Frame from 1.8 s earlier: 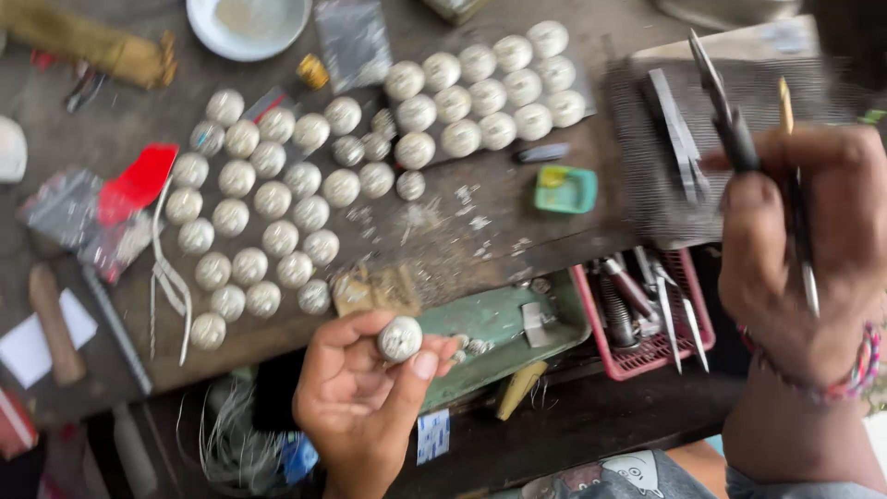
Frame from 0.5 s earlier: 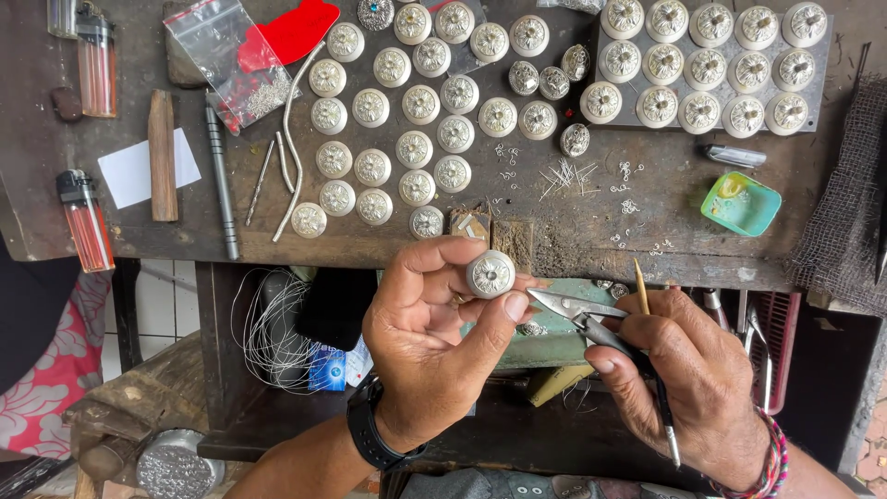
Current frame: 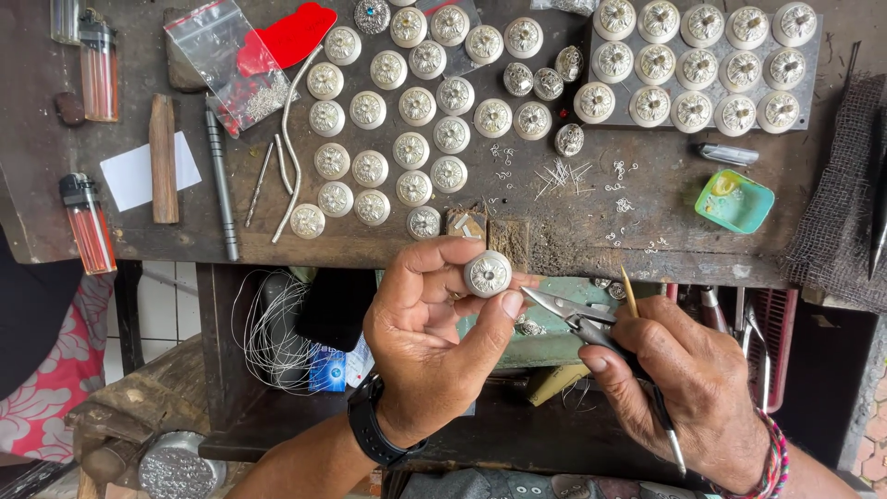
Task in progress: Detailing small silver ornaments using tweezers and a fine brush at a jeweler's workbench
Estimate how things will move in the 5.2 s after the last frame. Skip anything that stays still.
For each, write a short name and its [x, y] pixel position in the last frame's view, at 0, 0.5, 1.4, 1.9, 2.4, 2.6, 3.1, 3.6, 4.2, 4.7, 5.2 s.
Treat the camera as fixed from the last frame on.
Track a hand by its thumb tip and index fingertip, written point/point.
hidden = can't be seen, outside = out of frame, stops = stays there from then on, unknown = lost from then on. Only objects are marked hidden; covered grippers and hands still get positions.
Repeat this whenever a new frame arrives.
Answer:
round silver ornament: [488, 273] [523, 290] [570, 307] [561, 297] [544, 291] [545, 294] [543, 296] [546, 299] [567, 311] [576, 314] [580, 317]
black-handled metal snips: [599, 333] [796, 265] outside outside hidden hidden hidden hidden hidden hidden hidden
fine brush with black and yellow handle: [651, 374] outside outside outside [852, 326] [826, 355] [698, 380] [696, 377] [739, 367] [725, 370] [718, 376]
long metal tweezers: [879, 233] [879, 233] [879, 233] outside [865, 296] [792, 331] [704, 381] [699, 375] [750, 367] [738, 372] [727, 375]
left hand: [511, 295]/[479, 254] [547, 313]/[516, 268] [589, 336]/[565, 286] [583, 326]/[557, 279] [566, 322]/[540, 275] [566, 326]/[541, 277] [564, 326]/[537, 278] [565, 328]/[541, 278] [579, 341]/[568, 288] [582, 344]/[584, 287] [583, 350]/[590, 288]
right hand: [593, 356]/[611, 336] [857, 322]/[855, 290] outside outside outside/[834, 322] [775, 337]/[799, 321] [636, 367]/[647, 374] [635, 358]/[644, 366] [674, 346]/[700, 365] [662, 354]/[681, 372] [652, 361]/[671, 370]

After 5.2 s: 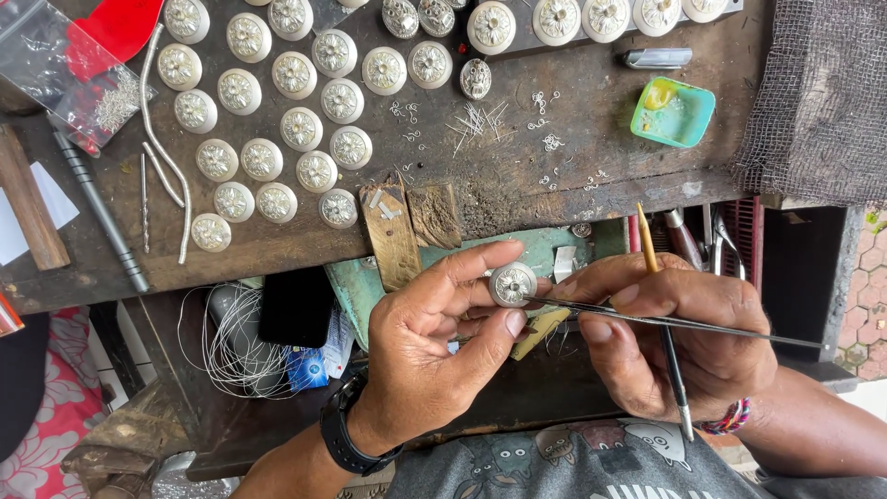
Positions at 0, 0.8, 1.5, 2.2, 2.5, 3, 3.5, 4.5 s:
fine brush with black and yellow handle: [664, 324] [657, 325] [658, 325] [667, 317] [665, 290] [659, 289] stops
long metal tweezers: [674, 322] [669, 324] [667, 325] [674, 309] [655, 259] [642, 257] [636, 251] [638, 251]
right hand: [593, 320]/[615, 326] [588, 320]/[608, 323] [588, 319]/[602, 326] [601, 314]/[633, 302] [600, 281]/[623, 261] [589, 280]/[607, 261] stops

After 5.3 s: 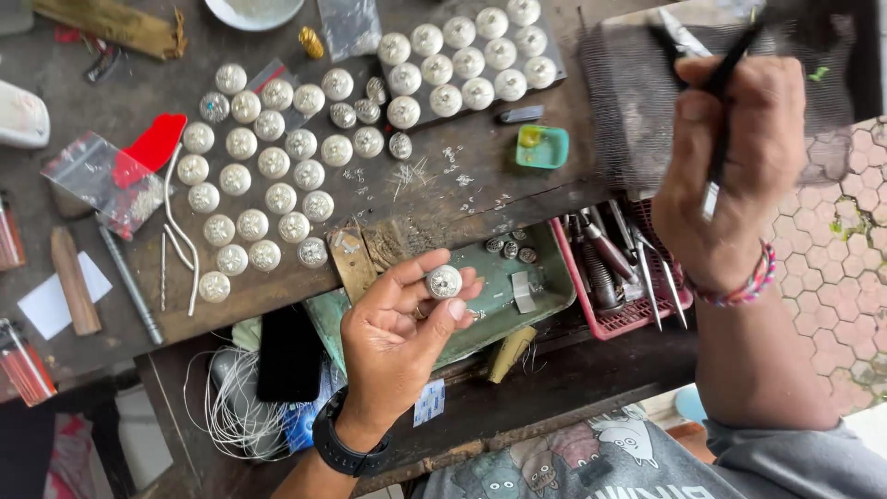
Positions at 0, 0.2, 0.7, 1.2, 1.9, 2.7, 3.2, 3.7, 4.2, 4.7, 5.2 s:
round silver ornament: [443, 281] [447, 286] [449, 289] [456, 290] [455, 282] [452, 279] [454, 285] [436, 274] [430, 264] stops
fine brush with black and yellow handle: [723, 132] [736, 104] [700, 117] [695, 156] [626, 137] [630, 127] [662, 135] [559, 262] [536, 282] [529, 285] [529, 293]
long metal tweezers: [732, 58] [698, 34] [657, 71] stops
left hand: [461, 304]/[447, 259] [465, 307]/[448, 260] [460, 312]/[448, 272] [468, 313]/[456, 270] [463, 303]/[454, 264] [461, 302]/[452, 263] [465, 309]/[454, 266] [452, 296]/[441, 255] [439, 283]/[433, 241] stops
right hand: [709, 95]/[691, 73] [707, 83]/[713, 54] [680, 101]/[686, 88] [661, 138]/[656, 121] [591, 141]/[593, 137] [595, 130]/[595, 127] [619, 131]/[622, 131] [515, 262]/[530, 254] [501, 284]/[494, 273] [490, 292]/[488, 279] [491, 299]/[487, 289]

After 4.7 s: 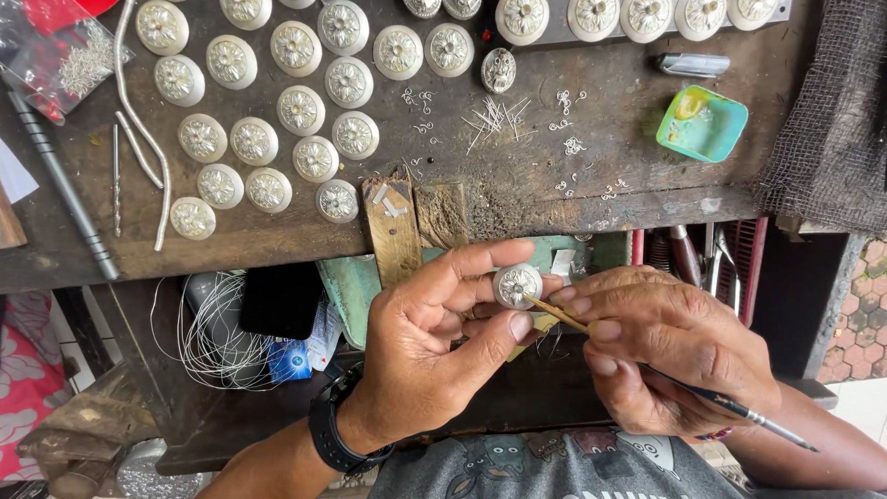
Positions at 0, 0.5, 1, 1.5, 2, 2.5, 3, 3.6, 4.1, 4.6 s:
round silver ornament: [517, 286] [515, 285] [514, 286] [511, 288] [514, 288] [517, 288] [543, 288] [538, 278] [530, 278] [530, 279]
fine brush with black and yellow handle: [671, 374] [662, 379] [659, 387] [640, 379] [645, 381] [683, 399] outside outside [735, 217] [716, 205]
long metal tweezers: outside outside outside outside outside outside outside outside [729, 211] [708, 201]
left hand: [531, 320]/[531, 251] [527, 323]/[527, 250] [528, 325]/[527, 253] [524, 323]/[525, 250] [525, 319]/[527, 251] [529, 322]/[531, 255] [556, 325]/[539, 251] [549, 311]/[535, 248] [543, 304]/[529, 249] [542, 306]/[529, 252]
right hand: [601, 357]/[602, 336] [596, 362]/[592, 344] [598, 368]/[595, 356] [596, 370]/[584, 355] [590, 366]/[581, 361] [620, 375]/[614, 373] outside outside [679, 191]/[705, 175] [670, 186]/[688, 164]

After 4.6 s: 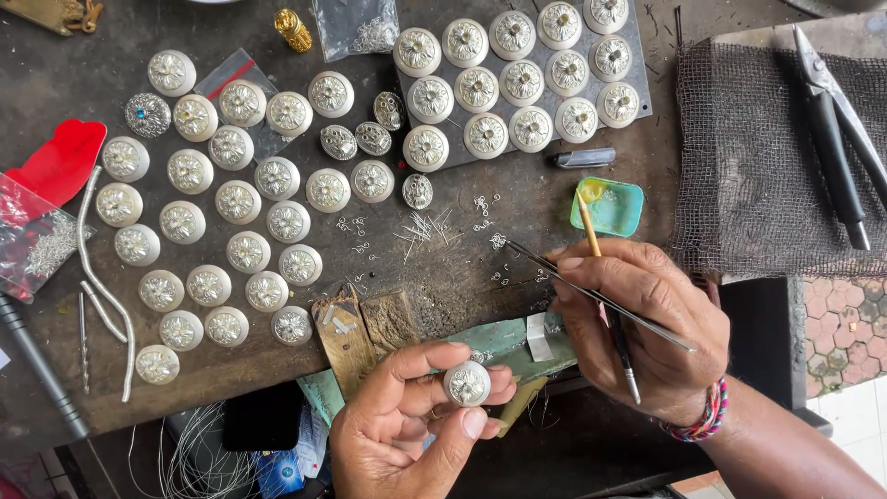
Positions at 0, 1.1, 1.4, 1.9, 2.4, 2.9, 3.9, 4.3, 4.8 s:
round silver ornament: [467, 383] [470, 384] [467, 383] [433, 392] [434, 393] [438, 395] [448, 396] stops
fine brush with black and yellow handle: [608, 299] [605, 297] [627, 316] [603, 404] [603, 421] [604, 409] [596, 401] stops
long metal tweezers: [600, 297] [599, 298] [625, 320] [606, 405] [605, 415] [602, 395] [584, 381] stops
left hand: [481, 409]/[464, 355] [484, 411]/[469, 354] [481, 410]/[462, 356] [445, 430]/[435, 360] [453, 429]/[425, 366] [458, 430]/[428, 368] [467, 425]/[436, 373] [468, 425]/[441, 368] [466, 424]/[441, 366]
right hand: [569, 284]/[576, 267] [569, 283]/[571, 274] [583, 297]/[591, 301] [558, 410]/[579, 421] [555, 419]/[566, 412] [557, 403]/[572, 391] [552, 390]/[567, 374] stops

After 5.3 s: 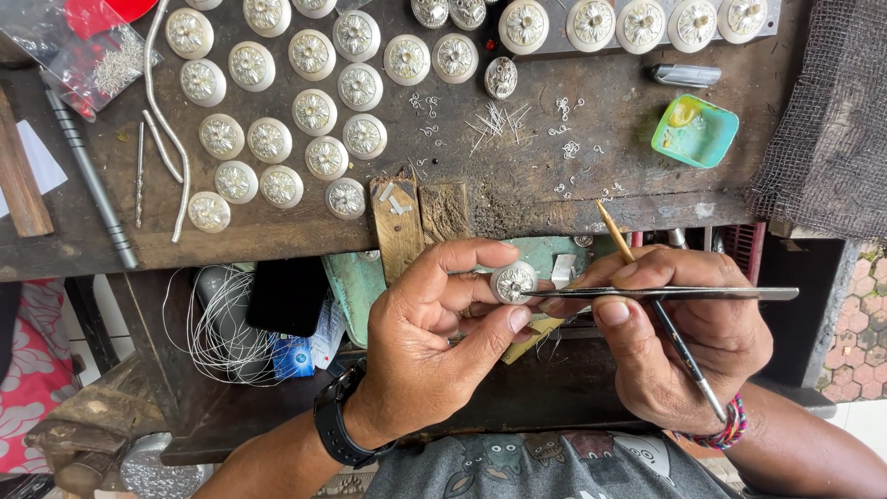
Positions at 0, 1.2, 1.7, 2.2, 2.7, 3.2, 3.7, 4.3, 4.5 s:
round silver ornament: [514, 283] [503, 284] [500, 285] [500, 284] [503, 283] [497, 277] [494, 273] [516, 279] [516, 279]
fine brush with black and yellow handle: [663, 312] [604, 197] [510, 154] [504, 157] [698, 199] [663, 290] [669, 298] [675, 306] [671, 306]
long metal tweezers: [660, 292] [600, 182] [499, 141] [492, 146] [696, 157] [643, 267] [664, 278] [674, 285] [671, 288]
left hand: [524, 313]/[511, 255] [511, 315]/[514, 262] [504, 314]/[509, 262] [504, 314]/[510, 265] [520, 314]/[507, 260] [515, 311]/[492, 253] [514, 304]/[488, 248] [525, 312]/[518, 248] [526, 313]/[517, 248]
right hand: [613, 300]/[633, 286] [550, 179]/[561, 168] [471, 140]/[466, 118] [468, 146]/[459, 124] [635, 171]/[666, 151] [621, 284]/[627, 266] [632, 285]/[640, 276] [634, 288]/[650, 278] [630, 289]/[649, 280]

